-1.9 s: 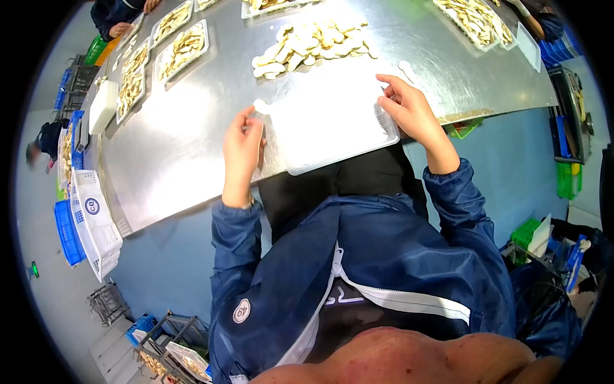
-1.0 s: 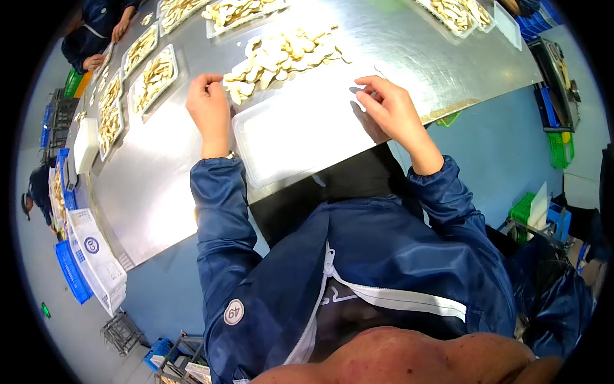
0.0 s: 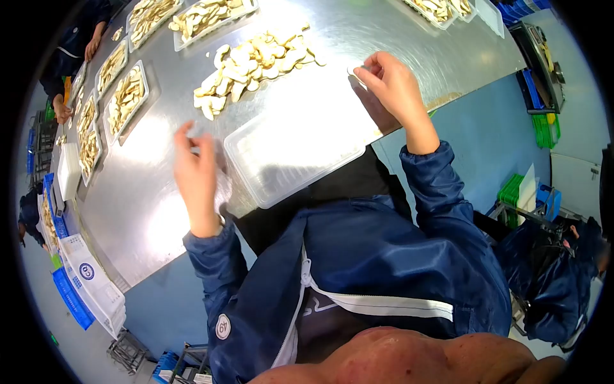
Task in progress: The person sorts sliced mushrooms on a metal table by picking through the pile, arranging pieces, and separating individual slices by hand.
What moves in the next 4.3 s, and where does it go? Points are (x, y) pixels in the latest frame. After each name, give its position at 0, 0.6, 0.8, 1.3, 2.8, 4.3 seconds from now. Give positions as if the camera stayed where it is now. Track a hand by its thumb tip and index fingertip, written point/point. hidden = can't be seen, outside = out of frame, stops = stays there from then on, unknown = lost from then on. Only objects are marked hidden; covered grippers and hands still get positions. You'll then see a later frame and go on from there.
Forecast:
tapered white mushroom slice: hidden hidden hidden hidden (299, 51) (336, 54)
left hand: (206, 138)/(194, 125) (174, 91)/(174, 84) (171, 94)/(173, 87) (172, 93)/(173, 85) (174, 91)/(177, 84) (177, 90)/(180, 83)
right hand: (361, 72)/(370, 68) (257, 50)/(272, 43) (279, 47)/(291, 45) (273, 53)/(279, 45) (300, 56)/(300, 45) (334, 58)/(331, 54)

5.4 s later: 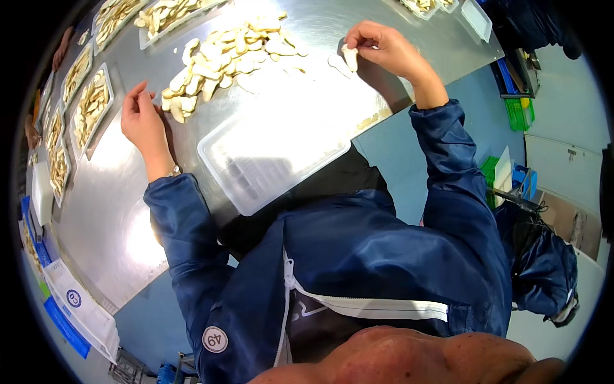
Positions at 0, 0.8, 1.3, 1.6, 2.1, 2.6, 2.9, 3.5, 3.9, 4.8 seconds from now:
curved white mushroom slice: (340, 65) (338, 58) (325, 10) hidden hidden hidden hidden hidden hidden hidden
tapered white mushroom slice: (350, 58) (348, 52) (330, 9) (337, 10) stops
right hand: (359, 47)/(352, 42) (349, 64)/(358, 57) (313, 15)/(320, 7) (273, 26)/(277, 18) (274, 32)/(286, 28) (292, 26)/(293, 30) (303, 27)/(302, 27) (297, 36)/(302, 32) (302, 35)/(302, 29) (301, 41)/(306, 35)

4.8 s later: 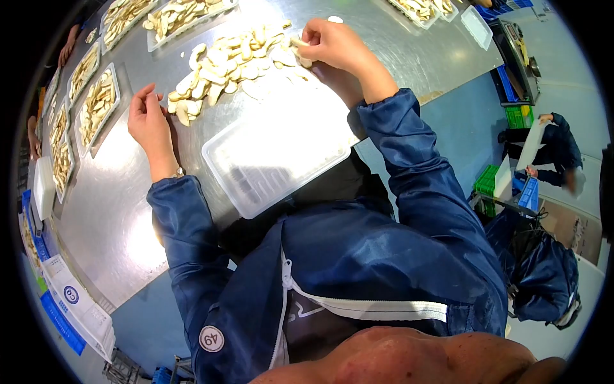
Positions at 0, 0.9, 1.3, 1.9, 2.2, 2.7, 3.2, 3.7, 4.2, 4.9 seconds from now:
long narrow mushroom slice: (299, 41) (308, 38) (312, 33) stops
thin pale mushroom slice: hidden hidden (313, 53) (321, 52) (324, 52) (330, 51) (330, 51) (330, 51) (330, 51) (331, 56)
right hand: (304, 50)/(309, 44) (313, 47)/(321, 42) (320, 47)/(321, 42) (333, 54)/(330, 53) (323, 73)/(324, 66) (307, 84)/(318, 76) (326, 72)/(328, 71) (335, 58)/(335, 52) (319, 75)/(325, 74) (339, 56)/(349, 46)

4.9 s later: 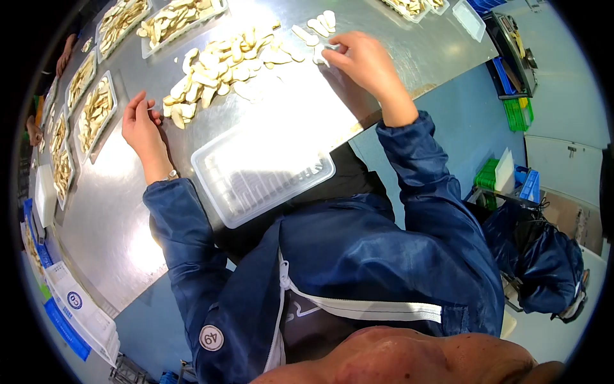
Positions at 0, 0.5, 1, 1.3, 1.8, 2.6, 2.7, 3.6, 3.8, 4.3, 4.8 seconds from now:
long narrow mushroom slice: (305, 36) (305, 36) (302, 34) (297, 38) (289, 51) hidden hidden hidden hidden hidden hidden
thin pale mushroom slice: (320, 54) (319, 49) hidden hidden hidden hidden hidden hidden hidden (351, 60) (351, 60)
broad cream mushroom slice: hidden hidden hidden hidden hidden (265, 59) (267, 51) (291, 56) (307, 55) (375, 57) (363, 55)
right hand: (328, 54)/(337, 43) (322, 58)/(327, 49) (314, 38)/(315, 34) (303, 47)/(309, 47) (297, 57)/(303, 56) (277, 60)/(286, 55) (281, 58)/(289, 54) (310, 66)/(312, 61) (325, 63)/(325, 66) (383, 65)/(381, 68) (374, 63)/(370, 68)

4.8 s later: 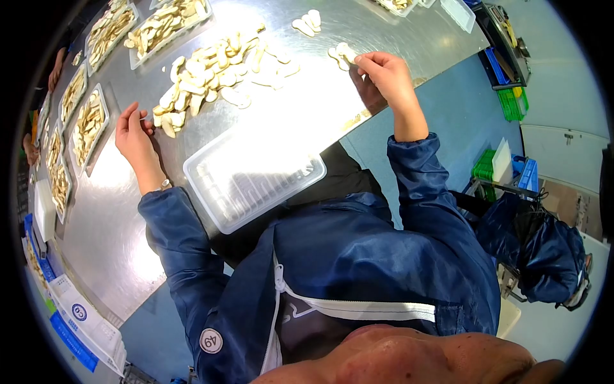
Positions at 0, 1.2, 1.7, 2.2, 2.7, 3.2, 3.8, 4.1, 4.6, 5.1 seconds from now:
broad cream mushroom slice: (347, 53) (323, 57) (323, 57) (323, 57) (323, 57) (323, 57) (323, 57) (323, 57) hidden hidden
oblong cream mushroom slice: hidden (240, 68) (323, 55) (331, 54) (331, 54) (331, 54) hidden hidden hidden hidden
pale mushroom slice: hidden hidden hidden (219, 60) (256, 57) hidden hidden hidden hidden hidden
cream mushroom slice: hidden hidden hidden hidden hidden hidden hidden (247, 43) (262, 34) (277, 51)
right hand: (360, 60)/(357, 65) (251, 67)/(254, 65) (327, 41)/(324, 37) (220, 60)/(227, 50) (260, 57)/(257, 51) (336, 39)/(337, 31) (239, 42)/(246, 38) (246, 51)/(248, 39) (270, 40)/(269, 32) (287, 49)/(285, 46)

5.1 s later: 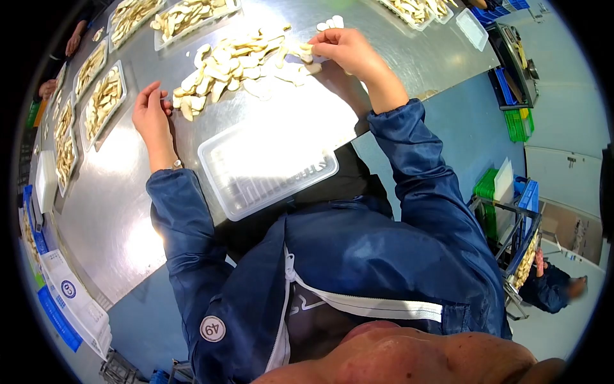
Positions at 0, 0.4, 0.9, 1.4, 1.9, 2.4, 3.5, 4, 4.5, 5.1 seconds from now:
cream mushroom slice: (301, 50) (307, 73) stops
cream mushroom slice: hidden hidden (281, 34) (354, 62) stops
long cream mushroom slice: hidden hidden hidden hidden hidden hidden (272, 35) (367, 57) (366, 62) (365, 68)
small cream mushroom slice: hidden hidden hidden hidden hidden hidden hidden hidden (274, 49) (307, 40)
right hand: (313, 49)/(310, 47) (291, 33)/(293, 30) (290, 35)/(289, 34) (352, 46)/(351, 45) (288, 29)/(293, 29) (294, 33)/(293, 29) (285, 38)/(290, 31) (374, 45)/(367, 39) (279, 49)/(281, 41) (310, 46)/(307, 42)

